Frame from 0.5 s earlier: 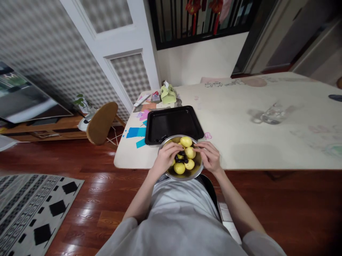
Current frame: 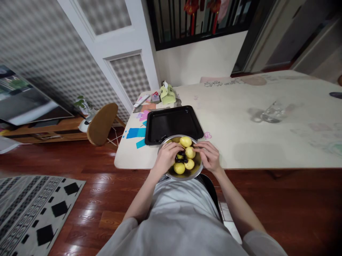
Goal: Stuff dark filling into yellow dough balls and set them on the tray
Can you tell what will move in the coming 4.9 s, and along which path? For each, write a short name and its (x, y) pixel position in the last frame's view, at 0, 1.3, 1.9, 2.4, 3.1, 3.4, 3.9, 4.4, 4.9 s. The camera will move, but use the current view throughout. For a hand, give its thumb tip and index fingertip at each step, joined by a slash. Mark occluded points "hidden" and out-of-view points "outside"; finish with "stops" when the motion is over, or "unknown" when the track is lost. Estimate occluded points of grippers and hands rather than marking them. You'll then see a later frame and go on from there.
left hand: (179, 150)/(185, 151) (162, 136)/(164, 134) (173, 154)/(179, 159) (158, 144)/(165, 146) (159, 143)/(160, 141) (157, 141)/(161, 141) (168, 148)/(173, 148) (184, 158)/(188, 155) (182, 159)/(185, 156)

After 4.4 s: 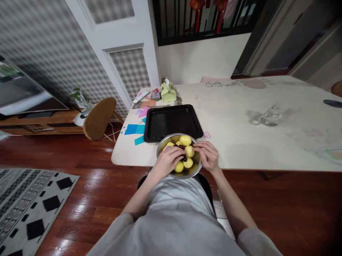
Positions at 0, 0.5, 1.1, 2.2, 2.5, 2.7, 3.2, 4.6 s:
left hand: (183, 156)/(187, 154) (181, 157)/(184, 154) (159, 137)/(162, 136) (179, 148)/(183, 149) (178, 148)/(184, 147) (167, 144)/(173, 143) (156, 142)/(160, 143) (187, 162)/(186, 152)

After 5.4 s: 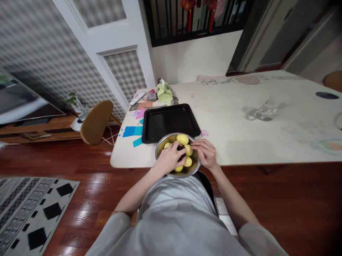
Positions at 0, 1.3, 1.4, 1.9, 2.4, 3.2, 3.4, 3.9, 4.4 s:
yellow ball: (188, 162) (187, 162) (187, 162) (187, 162) (187, 162) (187, 162) (187, 161) (187, 162) (193, 157)
yellow ball: (178, 167) (177, 166) (177, 166) (177, 166) (177, 165) (177, 166) (177, 165) (178, 166) (183, 161)
yellow ball: hidden (167, 159) (167, 159) (167, 159) (167, 159) (168, 160) (168, 159) (169, 159) (173, 156)
handful of dark oblong pieces: (181, 151) (164, 139) (154, 133) (154, 135) (150, 136) stops
pair of dark oblong pieces: hidden (176, 159) (176, 158) (176, 158) (176, 158) (167, 140) (151, 131) hidden hidden
left hand: (185, 158)/(185, 152) (171, 139)/(169, 138) (161, 132)/(159, 131) (159, 135)/(157, 135) (154, 136)/(154, 131) (166, 142)/(168, 138) (150, 132)/(152, 130) (168, 132)/(167, 126) (166, 133)/(169, 134)
right hand: (198, 149)/(189, 149) (197, 149)/(189, 149) (197, 149)/(189, 149) (198, 149)/(189, 149) (198, 150)/(189, 149) (198, 150)/(189, 149) (198, 150)/(189, 149) (198, 148)/(197, 143) (198, 144)/(195, 145)

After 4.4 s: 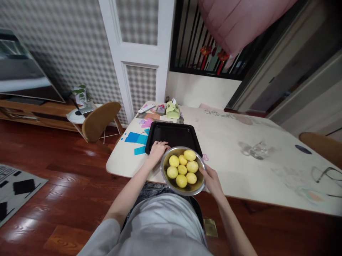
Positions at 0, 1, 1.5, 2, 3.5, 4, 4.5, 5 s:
steel bowl: (183, 171) (193, 134) (191, 131) (189, 130) (179, 170) (175, 175) stops
yellow ball: (190, 155) (168, 138) (161, 128) stops
yellow ball: (192, 166) (200, 130) (198, 128) (194, 129) (172, 139) stops
yellow ball: (191, 178) (200, 139) (198, 136) (196, 136) (180, 146) (180, 146) (179, 146) (185, 160)
yellow ball: (181, 181) (193, 142) (191, 140) (188, 139) (174, 147) stops
yellow ball: (172, 172) (186, 140) (185, 137) (183, 135) (167, 133) stops
yellow ball: (174, 161) (187, 132) (186, 129) (185, 128) (174, 127) stops
yellow ball: (183, 159) (193, 129) (192, 125) (191, 124) (186, 134) stops
yellow ball: (182, 170) (194, 135) (192, 132) (190, 133) (177, 136) stops
left hand: (168, 148)/(170, 149) (169, 148)/(170, 150) (168, 148)/(170, 150) (168, 148)/(170, 150) (160, 144)/(164, 140) (154, 148)/(157, 144) (156, 153)/(160, 150) (159, 155)/(163, 154)
right hand: (199, 166)/(195, 166) (206, 130)/(206, 130) (203, 127)/(203, 126) (201, 126)/(202, 125) (195, 163)/(192, 166) (192, 157)/(189, 154) (179, 149)/(175, 143) (184, 165)/(180, 158)

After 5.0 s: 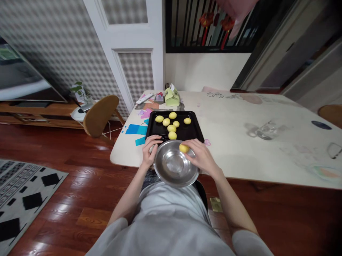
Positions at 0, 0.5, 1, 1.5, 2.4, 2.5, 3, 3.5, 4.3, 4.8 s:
yellow ball: (172, 128) (172, 128) (172, 128) (172, 128) (172, 128) (172, 128) (172, 128) (172, 128) (172, 129) (169, 140)
yellow ball: (184, 148) (181, 155) (181, 157) (183, 158) stops
yellow ball: (172, 135) (172, 135) (172, 135) (172, 135) (169, 129) (170, 133) (175, 152) stops
left hand: (157, 145)/(162, 144) (158, 145)/(163, 145) (158, 145)/(163, 145) (164, 137)/(169, 134) (169, 132)/(173, 124) (169, 137)/(173, 129) (173, 154)/(176, 150) (174, 156)/(176, 149) (170, 133)/(177, 128) (173, 144)/(171, 137)
right hand: (184, 152)/(180, 146) (182, 157)/(177, 155) (181, 158)/(180, 156) (187, 161)/(182, 158) (193, 167)/(185, 160) stops

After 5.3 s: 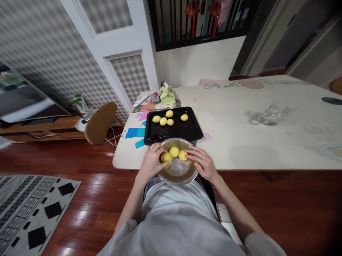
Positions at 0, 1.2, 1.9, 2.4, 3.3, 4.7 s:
yellow ball: (183, 156) (183, 155) (183, 155) (183, 155) (176, 170) (175, 170)
yellow ball: (174, 151) (174, 152) (174, 151) (175, 151) (184, 162) (182, 163)
yellow ball: (184, 117) (184, 117) (184, 117) (184, 117) (185, 118) (181, 151)
left hand: (169, 160)/(167, 154) (170, 160)/(170, 150) (173, 166)/(174, 152) (175, 169)/(174, 151) (169, 160)/(172, 153) (171, 162)/(172, 153)

